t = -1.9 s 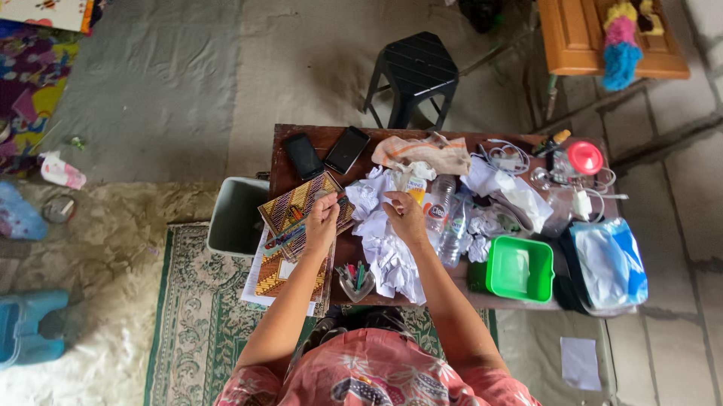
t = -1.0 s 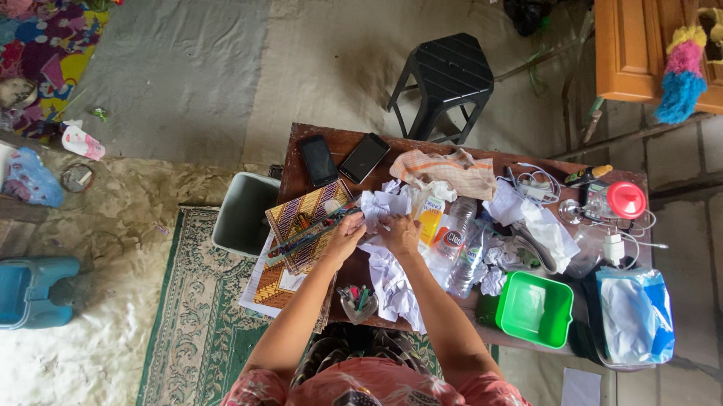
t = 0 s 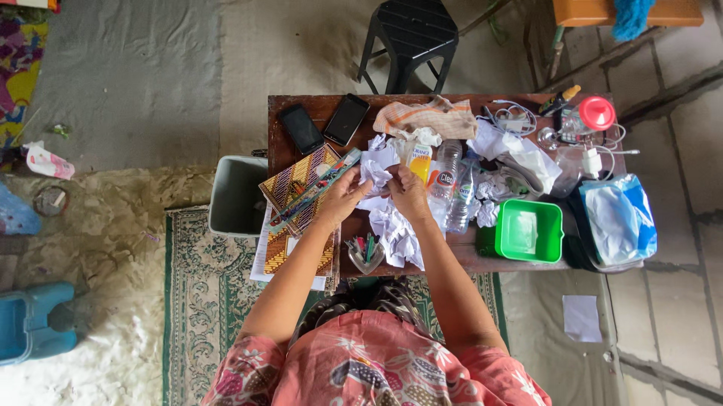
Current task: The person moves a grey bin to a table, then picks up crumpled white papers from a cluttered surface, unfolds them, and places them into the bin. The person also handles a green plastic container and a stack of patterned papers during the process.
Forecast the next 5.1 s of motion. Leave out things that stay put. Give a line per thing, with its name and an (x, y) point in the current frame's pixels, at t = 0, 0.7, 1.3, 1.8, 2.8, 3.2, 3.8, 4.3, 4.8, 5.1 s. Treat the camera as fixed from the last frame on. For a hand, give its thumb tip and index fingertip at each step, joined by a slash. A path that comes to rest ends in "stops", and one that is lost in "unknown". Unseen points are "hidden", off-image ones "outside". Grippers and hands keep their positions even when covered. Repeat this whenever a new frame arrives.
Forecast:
crumpled white paper: (376, 169) (380, 196) (413, 204) (412, 217) (363, 226) (309, 204) (247, 186) hidden hidden hidden
left hand: (373, 184)/(369, 168) (367, 197)/(375, 187) (408, 209)/(409, 194) (408, 223)/(400, 212) (354, 232)/(349, 230) (297, 213)/(295, 206) (222, 207)/(217, 195) (216, 209)/(213, 197) (265, 202)/(266, 190) (300, 204)/(300, 191)
right hand: (388, 180)/(385, 175) (388, 197)/(387, 191) (424, 206)/(422, 200) (424, 217)/(424, 212) (372, 222)/(370, 216) (320, 200)/(322, 191) (261, 181)/(264, 173) (263, 182)/(265, 174) (313, 186)/(314, 181) (351, 195)/(352, 190)

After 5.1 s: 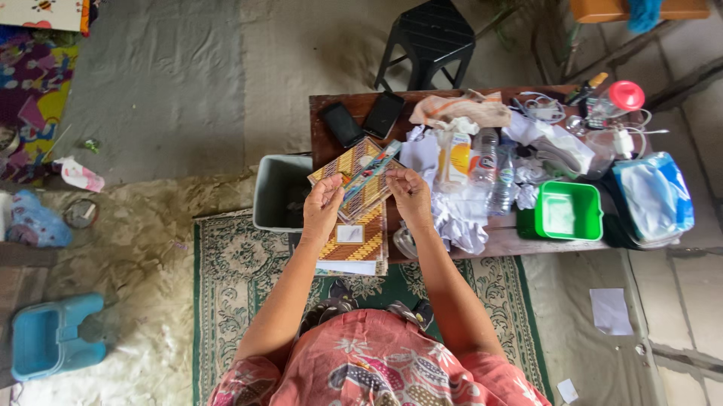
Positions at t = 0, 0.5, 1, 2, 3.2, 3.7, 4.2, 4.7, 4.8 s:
crumpled white paper: (526, 196) (526, 196) (526, 196) (526, 196) (526, 196) (526, 196) (521, 182) (531, 173) (534, 172)
left hand: (342, 190)/(341, 178) (418, 201)/(415, 188) (483, 213)/(480, 199) (501, 188)/(502, 176) (503, 173)/(500, 164) (495, 177)/(494, 169) stops
right hand: (389, 180)/(389, 176) (466, 197)/(466, 192) (536, 209)/(535, 205) (563, 208)/(567, 203) (528, 192)/(543, 172) (519, 190)/(528, 177) (514, 191)/(528, 174) (526, 179)/(541, 169) (529, 176)/(544, 167)

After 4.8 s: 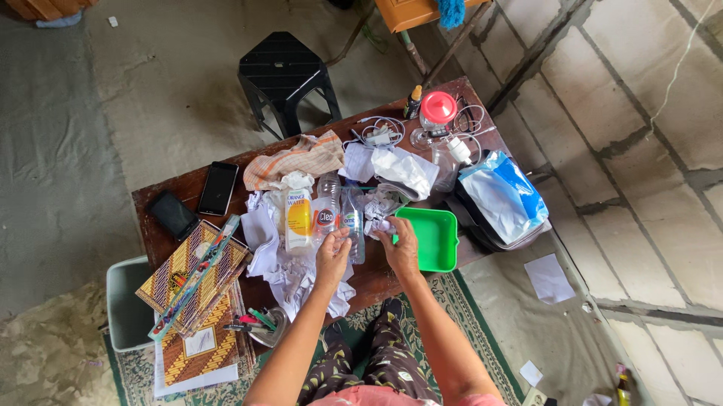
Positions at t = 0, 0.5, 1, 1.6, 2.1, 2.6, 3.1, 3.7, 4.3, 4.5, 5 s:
crumpled white paper: (378, 227) (370, 230) (367, 248) (361, 258) (365, 265) (357, 285) (322, 310) (225, 325) (126, 344) (121, 336) hidden
left hand: (349, 241)/(347, 230) (359, 239)/(358, 226) (360, 255)/(360, 244) (352, 262)/(351, 249) (359, 284)/(355, 262) (354, 308)/(344, 298) (311, 327)/(306, 323) (208, 352)/(202, 349) (72, 385)/(74, 377) (55, 396)/(53, 387) (56, 394)/(52, 386)
right hand: (376, 232)/(387, 219) (371, 238)/(373, 227) (374, 249)/(373, 240) (358, 286)/(363, 261) (374, 284)/(375, 277) (367, 300)/(362, 287) (327, 323)/(324, 314) (220, 344)/(223, 338) (111, 358)/(115, 351) (105, 351)/(109, 343) (108, 347)/(110, 336)

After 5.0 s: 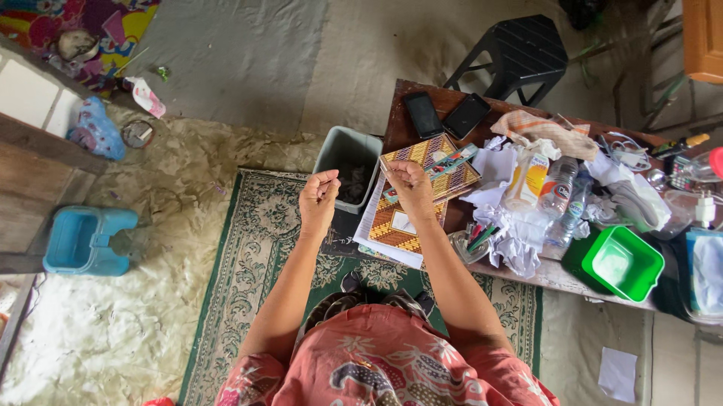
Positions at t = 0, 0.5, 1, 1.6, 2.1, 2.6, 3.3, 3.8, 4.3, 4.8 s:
left hand: (337, 181)/(336, 174) (381, 183)/(381, 176) (443, 199)/(445, 192) (524, 245)/(526, 236) (564, 272)/(564, 262) (567, 248)/(568, 238) (572, 212)/(574, 204) (574, 203)/(575, 195) (567, 202)/(565, 195) (561, 201)/(561, 194)
right hand: (386, 174)/(388, 167) (431, 190)/(432, 183) (494, 216)/(496, 209) (586, 270)/(586, 263) (633, 298)/(635, 291) (629, 278)/(629, 272) (624, 243)/(627, 239) (617, 228)/(631, 220) (594, 222)/(601, 207) (603, 216)/(604, 207)

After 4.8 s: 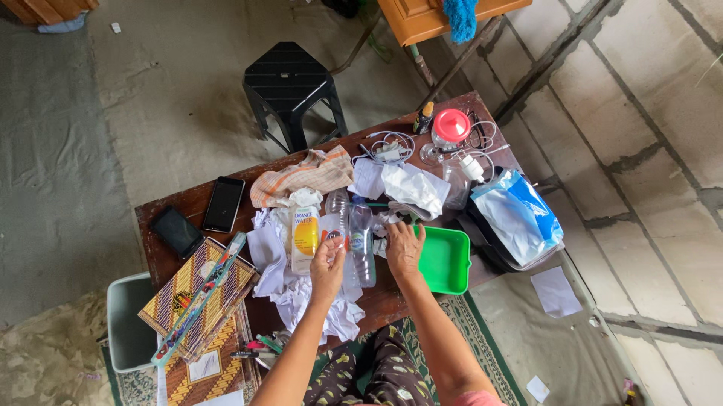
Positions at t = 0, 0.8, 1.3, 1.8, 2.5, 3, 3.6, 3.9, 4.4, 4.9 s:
crumpled white paper: (390, 222) (389, 232) (374, 248) (367, 264) (365, 276) (377, 314) (369, 348) (363, 360) (309, 386) (218, 380)
left hand: (343, 249)/(341, 241) (352, 249)/(347, 235) (359, 255)/(368, 252) (356, 276)/(354, 269) (356, 298)/(350, 277) (367, 338)/(364, 316) (364, 383)/(357, 362) (358, 395)/(353, 380) outside outside
right hand: (391, 235)/(386, 226) (400, 240)/(401, 232) (385, 260)/(385, 252) (385, 287)/(374, 270) (375, 302)/(377, 283) (385, 336)/(384, 319) (383, 361)/(385, 354) (376, 374)/(377, 367) (306, 401)/outside (209, 400)/(206, 390)

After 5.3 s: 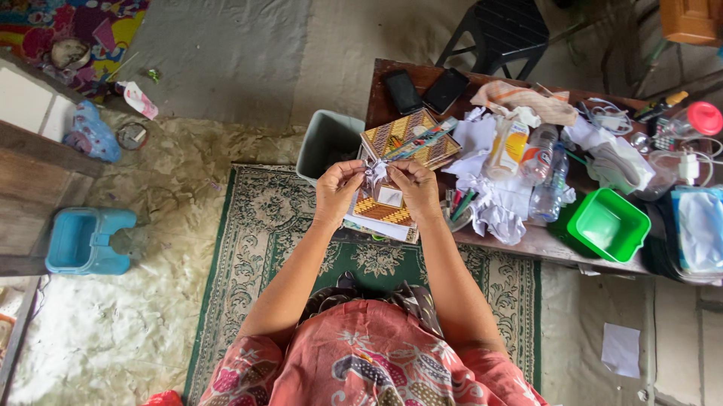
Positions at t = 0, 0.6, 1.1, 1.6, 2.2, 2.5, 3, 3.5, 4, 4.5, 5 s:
crumpled white paper: (376, 173) (340, 138) hidden hidden hidden hidden hidden hidden hidden hidden hidden
left hand: (362, 175)/(362, 163) (315, 159)/(314, 149) (317, 157)/(317, 147) (351, 162)/(353, 153) (415, 183)/(416, 174) (469, 203)/(469, 194) (537, 234)/(536, 222) (554, 234)/(553, 221) (567, 203)/(567, 193) (570, 189)/(569, 179) (566, 174)/(564, 165)
right hand: (390, 170)/(389, 166) (355, 138)/(356, 133) (364, 140)/(364, 136) (399, 159)/(399, 153) (463, 188)/(463, 183) (522, 214)/(522, 208) (599, 249)/(599, 241) (619, 250)/(618, 243) (622, 228)/(622, 223) (620, 213)/(620, 209) (605, 193)/(609, 188)

